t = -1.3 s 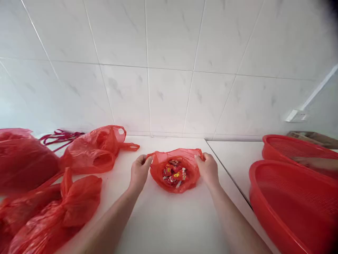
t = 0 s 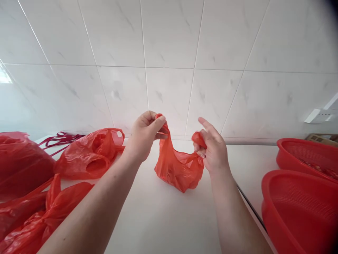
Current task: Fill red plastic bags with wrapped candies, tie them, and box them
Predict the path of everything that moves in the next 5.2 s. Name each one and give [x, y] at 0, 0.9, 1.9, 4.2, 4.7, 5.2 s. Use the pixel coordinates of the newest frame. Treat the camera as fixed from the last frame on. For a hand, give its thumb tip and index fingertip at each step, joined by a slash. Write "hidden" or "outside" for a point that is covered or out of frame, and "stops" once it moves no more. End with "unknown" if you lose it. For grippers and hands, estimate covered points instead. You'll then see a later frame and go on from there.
red plastic bag of candies: [178, 167] [179, 178] [182, 187] hidden hidden hidden
left hand: [167, 118]/[164, 124] [170, 147]/[170, 152] [179, 196]/[176, 169] unknown
right hand: [199, 130]/[199, 120] [183, 147]/[175, 151] [192, 154]/[192, 154] unknown

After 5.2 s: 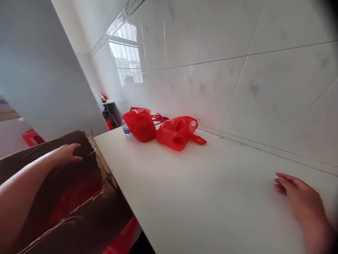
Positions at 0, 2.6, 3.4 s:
thin red plastic bag with handles: hidden [274, 201] [249, 180]
left hand: [86, 148]/[81, 146] [251, 180]/[250, 188] [229, 167]/[233, 169]

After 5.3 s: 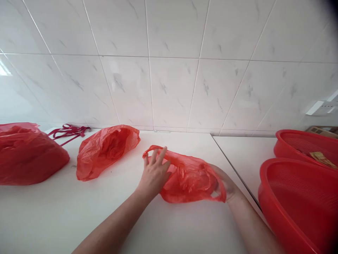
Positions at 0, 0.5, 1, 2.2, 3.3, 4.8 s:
thin red plastic bag with handles: [187, 180] [186, 168] [192, 176] [182, 175] [179, 170] [178, 168]
left hand: [168, 172]/[171, 169] [162, 171]/[169, 167] [177, 177]/[185, 177] unknown
right hand: [203, 170]/[200, 169] [204, 175]/[199, 167] [187, 177]/[184, 170] [198, 170]/[197, 165] [199, 167]/[196, 163] outside

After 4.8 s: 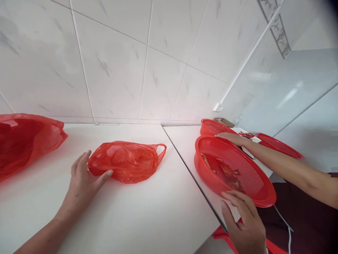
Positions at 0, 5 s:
left hand: [113, 169]/[90, 151] [113, 170]/[102, 153]

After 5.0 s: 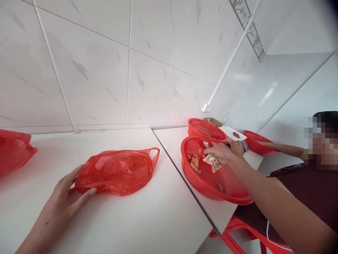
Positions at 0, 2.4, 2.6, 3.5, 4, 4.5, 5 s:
thin red plastic bag with handles: [117, 172] [123, 172] [124, 172] [126, 174] [128, 170] [127, 170] [121, 155]
left hand: [92, 186]/[79, 167] [89, 187]/[85, 167] [89, 186]/[87, 167] [86, 192]/[85, 167] [86, 197]/[88, 168] [86, 170]/[76, 154] [35, 118]/[66, 94]

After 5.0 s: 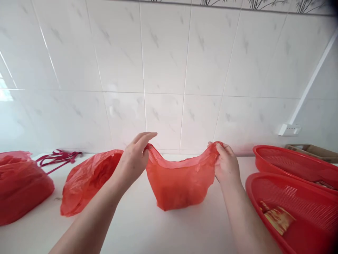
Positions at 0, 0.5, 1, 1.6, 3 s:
thin red plastic bag with handles: [181, 180] [182, 188] [184, 199] [179, 197] [190, 198]
left hand: [145, 150]/[156, 136] [170, 149]/[170, 143] [180, 178]/[185, 176] [169, 167]/[168, 174] [179, 198]/[186, 189]
right hand: [217, 144]/[218, 145] [209, 150]/[200, 150] [185, 160]/[182, 173] [182, 173]/[177, 166] [202, 177]/[201, 173]

